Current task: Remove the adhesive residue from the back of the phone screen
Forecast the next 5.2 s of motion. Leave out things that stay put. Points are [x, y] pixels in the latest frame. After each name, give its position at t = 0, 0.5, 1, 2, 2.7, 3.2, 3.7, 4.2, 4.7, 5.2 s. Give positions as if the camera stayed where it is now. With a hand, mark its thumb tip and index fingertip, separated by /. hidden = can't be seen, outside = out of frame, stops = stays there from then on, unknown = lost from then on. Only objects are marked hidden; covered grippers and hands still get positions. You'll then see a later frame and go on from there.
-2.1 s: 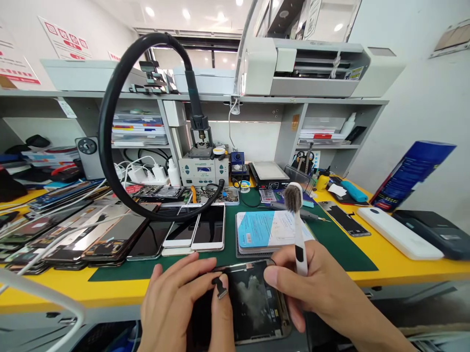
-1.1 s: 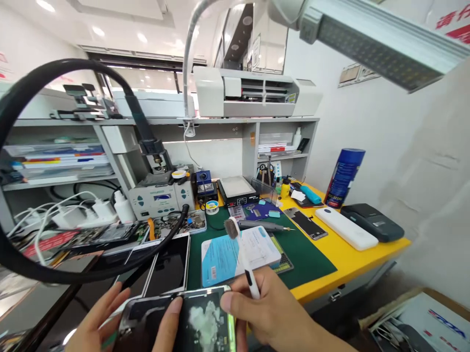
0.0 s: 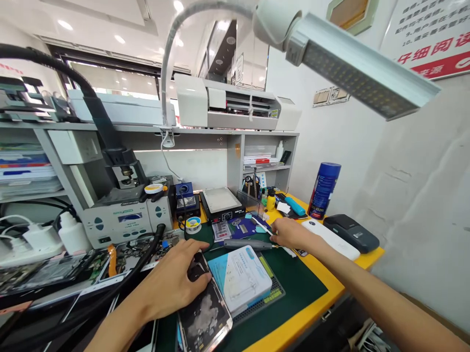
phone screen assembly with black backing: [201, 305] [201, 307] [206, 305] [202, 297] [203, 299] [202, 299] [204, 296] [204, 296] stops
white-handled cleaning brush: [270, 233] [247, 232] stops
small metal razor blade: hidden hidden hidden [225, 277] [221, 256] [236, 270] [227, 273] [222, 279] [220, 284] [221, 283]
left hand: [208, 271]/[209, 246] [196, 272]/[199, 266] [213, 306]/[220, 278] [205, 342]/[214, 268] [201, 350]/[215, 267] [203, 344]/[219, 270] [185, 330]/[216, 269] [191, 331]/[216, 270] [200, 320]/[217, 269] [191, 320]/[218, 271]
right hand: [268, 235]/[269, 228] [241, 233]/[243, 228] [240, 230]/[243, 225] [223, 282]/[223, 286] [233, 263]/[223, 266] [228, 268]/[234, 278] [229, 273]/[222, 286] [224, 279]/[220, 286] [224, 282]/[220, 288] [227, 279]/[223, 287]

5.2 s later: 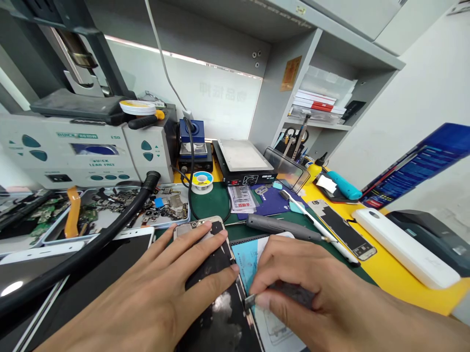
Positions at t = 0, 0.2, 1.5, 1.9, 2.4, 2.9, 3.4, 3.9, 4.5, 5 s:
small metal razor blade: [251, 300] [252, 309] [254, 313] [255, 317] [255, 319] [252, 308] [254, 320] stops
left hand: [190, 325]/[244, 271] [190, 330]/[242, 274] [198, 324]/[244, 275] [206, 334]/[243, 268] [208, 328]/[243, 271] [201, 325]/[241, 277] [201, 314]/[243, 272] [196, 312]/[243, 270] outside/[246, 274] [197, 310]/[248, 273]
right hand: [264, 297]/[256, 310] [264, 305]/[260, 317] [271, 319]/[270, 334] [276, 313]/[278, 338] [270, 322]/[277, 339] [272, 319]/[266, 335] [275, 313]/[262, 329] [273, 316]/[261, 329] [273, 315]/[254, 324] [273, 315]/[253, 327]

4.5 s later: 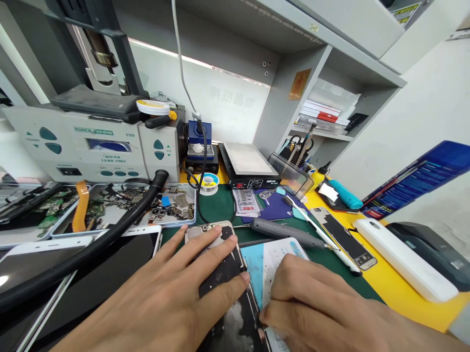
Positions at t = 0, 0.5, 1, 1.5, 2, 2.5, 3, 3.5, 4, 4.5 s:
small metal razor blade: [262, 325] [261, 323] [261, 315] [260, 315] [259, 315] [260, 318] [262, 325] [263, 329] [262, 321] [262, 320]
left hand: outside/[256, 276] [202, 311]/[258, 276] [203, 308]/[257, 275] [201, 310]/[258, 274] [203, 305]/[258, 273] [203, 309]/[256, 272] [204, 305]/[258, 269] [204, 314]/[253, 281] [206, 309]/[255, 285] [207, 306]/[258, 282]
right hand: [282, 319]/[262, 327] [282, 319]/[262, 330] [284, 315]/[265, 326] [281, 319]/[262, 327] [281, 311]/[258, 318] [285, 321]/[260, 325] [282, 327]/[261, 332] [279, 321]/[268, 338] [281, 308]/[265, 324] [280, 310]/[267, 327]

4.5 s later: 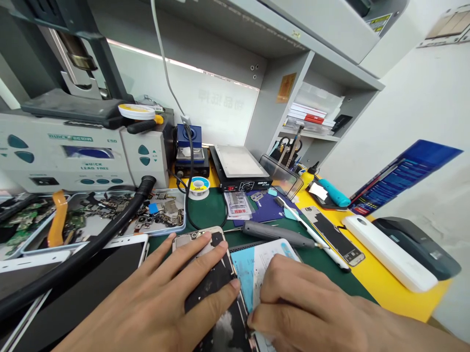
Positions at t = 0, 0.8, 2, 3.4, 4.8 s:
left hand: [197, 317]/[247, 288] [192, 318]/[245, 288] [199, 322]/[246, 291] [202, 324]/[247, 291] [200, 329]/[244, 292]
right hand: [268, 316]/[257, 335] [267, 318]/[256, 335] [268, 315]/[257, 327] [267, 332]/[257, 335] [269, 322]/[258, 333]

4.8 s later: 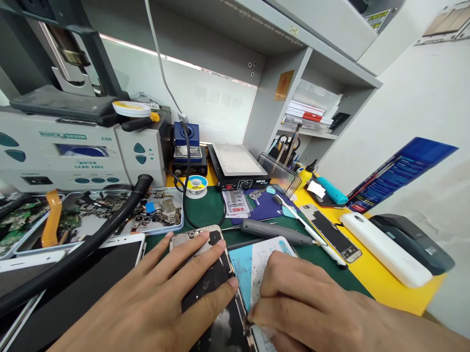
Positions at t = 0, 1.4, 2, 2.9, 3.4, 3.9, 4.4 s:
left hand: [198, 327]/[242, 289] [195, 318]/[243, 283] [198, 324]/[241, 289] [191, 313]/[244, 286] [195, 321]/[243, 285] [195, 317]/[242, 286] [192, 316]/[242, 287]
right hand: [267, 319]/[255, 330] [265, 321]/[255, 335] [263, 309]/[252, 330] [263, 315]/[250, 330] [268, 322]/[251, 337] [268, 323]/[253, 337] [264, 316]/[247, 326]

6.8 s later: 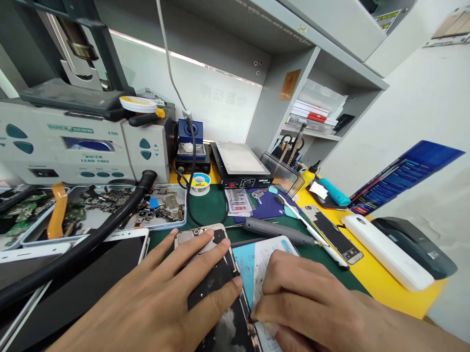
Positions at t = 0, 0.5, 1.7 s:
small metal razor blade: [254, 321] [255, 320] [258, 330]
right hand: [272, 315]/[255, 328] [273, 319]/[254, 325] [274, 325]/[261, 340]

